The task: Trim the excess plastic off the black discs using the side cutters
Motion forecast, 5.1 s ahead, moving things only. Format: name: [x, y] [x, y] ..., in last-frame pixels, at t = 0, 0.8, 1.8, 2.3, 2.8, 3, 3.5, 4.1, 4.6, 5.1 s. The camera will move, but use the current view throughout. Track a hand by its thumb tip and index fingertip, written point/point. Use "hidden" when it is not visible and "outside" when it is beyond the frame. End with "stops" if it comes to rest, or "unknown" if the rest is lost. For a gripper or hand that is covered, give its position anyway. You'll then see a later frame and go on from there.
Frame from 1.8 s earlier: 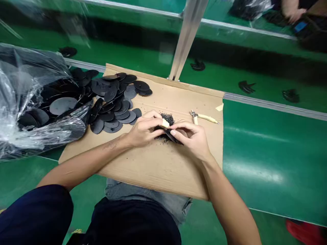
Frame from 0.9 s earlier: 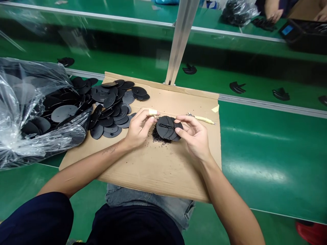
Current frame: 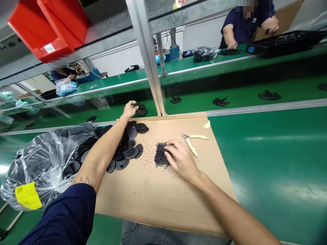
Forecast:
black disc with ribbed attachment: [140, 109] hidden [128, 115] stops
black curved plastic piece: [175, 100] [175, 100] [180, 111] [183, 106] [164, 151] [167, 148] [162, 154] [158, 152] [156, 156] [156, 157]
black plastic disc: hidden hidden hidden hidden hidden hidden [157, 159] [150, 147] [156, 155] [157, 157]
left hand: [137, 107]/[136, 103] [154, 111]/[153, 111] [179, 110]/[177, 109] [180, 108]/[181, 104] [151, 136]/[151, 137] [138, 125]/[139, 127] [157, 153]/[162, 143] [148, 146]/[149, 138] [155, 150]/[154, 147] [156, 152]/[155, 148]
right hand: [167, 150]/[162, 149] [164, 154]/[161, 156] [164, 158]/[164, 159] [170, 146]/[167, 143] [160, 148]/[164, 145] [162, 145]/[168, 144] [160, 155]/[160, 151] [156, 152]/[162, 151] [153, 155]/[160, 155] [155, 155]/[160, 157]

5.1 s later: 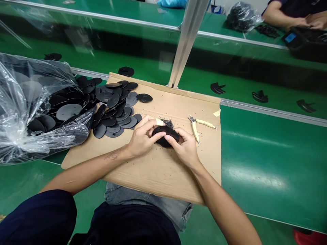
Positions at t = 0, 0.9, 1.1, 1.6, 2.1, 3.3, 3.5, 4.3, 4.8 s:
yellow-handled side cutters: [197, 122] [197, 122] [197, 122] [197, 122] [197, 122] [179, 132] stops
black curved plastic piece: [168, 138] [165, 137] [164, 138] [166, 139] [164, 138] [159, 131] stops
black plastic disc: [166, 135] [163, 137] [163, 138] [164, 139] [163, 139] [159, 131] stops
left hand: [165, 130]/[164, 125] [166, 140]/[170, 132] [166, 140]/[170, 133] [166, 140]/[170, 133] [168, 142]/[171, 133] [165, 134]/[167, 128] stops
right hand: [164, 133]/[167, 136] [165, 139]/[162, 138] [165, 138]/[162, 138] [167, 138]/[164, 140] [165, 139]/[163, 138] [174, 136]/[173, 125] [173, 136]/[173, 126] [174, 136]/[173, 129] [174, 134]/[173, 130]

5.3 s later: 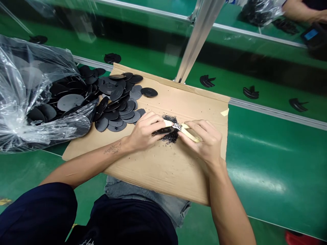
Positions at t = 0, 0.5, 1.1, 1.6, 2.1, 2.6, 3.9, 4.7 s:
yellow-handled side cutters: [184, 129] [183, 133] [189, 127] [188, 131] [187, 132] [188, 132] [194, 124] [195, 122]
black curved plastic piece: [165, 130] [166, 129] [169, 129] [169, 131] [168, 131] [169, 131] [168, 126] [169, 53]
black plastic disc: [163, 131] [165, 129] [168, 130] [168, 131] [168, 132] [168, 132] [167, 126] [169, 53]
left hand: [169, 129]/[172, 125] [170, 132]/[167, 126] [163, 126]/[172, 125] [166, 129]/[174, 127] [166, 130]/[174, 128] [167, 130]/[174, 128] [167, 128]/[169, 125] [161, 59]/[162, 52]
right hand: [179, 131]/[182, 125] [177, 132]/[178, 129] [188, 126]/[186, 123] [185, 128]/[182, 125] [185, 128]/[182, 126] [187, 127]/[184, 127] [191, 124]/[190, 117] [189, 122]/[194, 117]

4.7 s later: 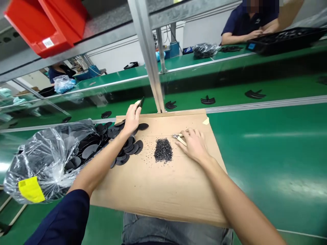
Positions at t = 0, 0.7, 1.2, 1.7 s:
black curved plastic piece: [141, 103] [142, 108] [143, 111] [143, 111]
black plastic disc: [141, 103] [142, 108] [143, 111] [143, 111]
black curved plastic piece: [171, 105] [171, 105] [176, 104] [182, 104]
left hand: [139, 107]/[140, 102] [153, 108]/[151, 109] [177, 108]/[177, 103] [183, 99]/[185, 100]
right hand: [176, 139]/[179, 134] [176, 141]/[181, 136] [175, 142]/[181, 137] [180, 134]/[183, 124]

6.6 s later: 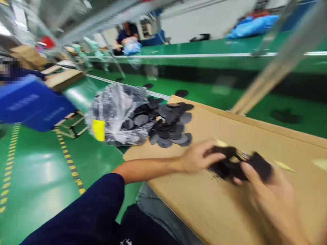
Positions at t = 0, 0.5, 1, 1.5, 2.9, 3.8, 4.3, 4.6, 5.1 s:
black curved plastic piece: hidden [240, 174] [237, 176] [240, 173] [229, 178] [228, 183] [224, 178] [229, 183] [219, 171]
black plastic disc: [222, 157] [221, 166] [226, 171] [232, 170] [226, 178] [225, 182] [223, 177] [226, 181] [218, 170]
left hand: [228, 158]/[225, 154] [222, 164]/[221, 154] [223, 168]/[225, 158] [224, 166]/[225, 156] [228, 181]/[238, 173] [227, 186]/[239, 178] [225, 181]/[235, 175] [231, 186]/[237, 177] [228, 178]/[231, 171]

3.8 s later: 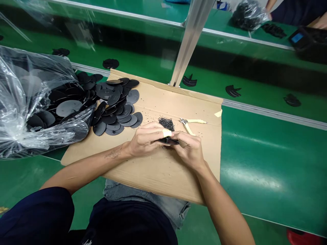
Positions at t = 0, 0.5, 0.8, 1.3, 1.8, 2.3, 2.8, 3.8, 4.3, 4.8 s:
yellow-handled side cutters: [189, 124] [189, 124] [189, 124] [189, 124] [191, 124] [186, 131] [177, 133] [182, 130] stops
black curved plastic piece: [170, 141] [168, 138] [171, 140] [165, 134] [158, 120] [159, 127] [160, 127] [157, 123] [162, 131] [165, 130]
black plastic disc: [169, 141] [167, 138] [170, 140] [164, 134] [157, 118] [157, 127] [159, 127] [156, 122] [160, 131] [164, 129]
left hand: [169, 143]/[175, 135] [169, 140]/[174, 133] [173, 142]/[176, 133] [170, 137]/[173, 131] [164, 108]/[162, 113] [166, 131]/[165, 126] [167, 131]/[167, 125] [163, 123]/[158, 117] [169, 134]/[164, 130] [165, 133]/[170, 126]
right hand: [171, 138]/[166, 139] [169, 140]/[165, 139] [169, 140]/[167, 140] [169, 136]/[166, 134] [186, 128]/[190, 118] [176, 132]/[175, 122] [172, 138]/[171, 125] [174, 134]/[174, 124] [172, 131]/[171, 123] [185, 136]/[179, 126]

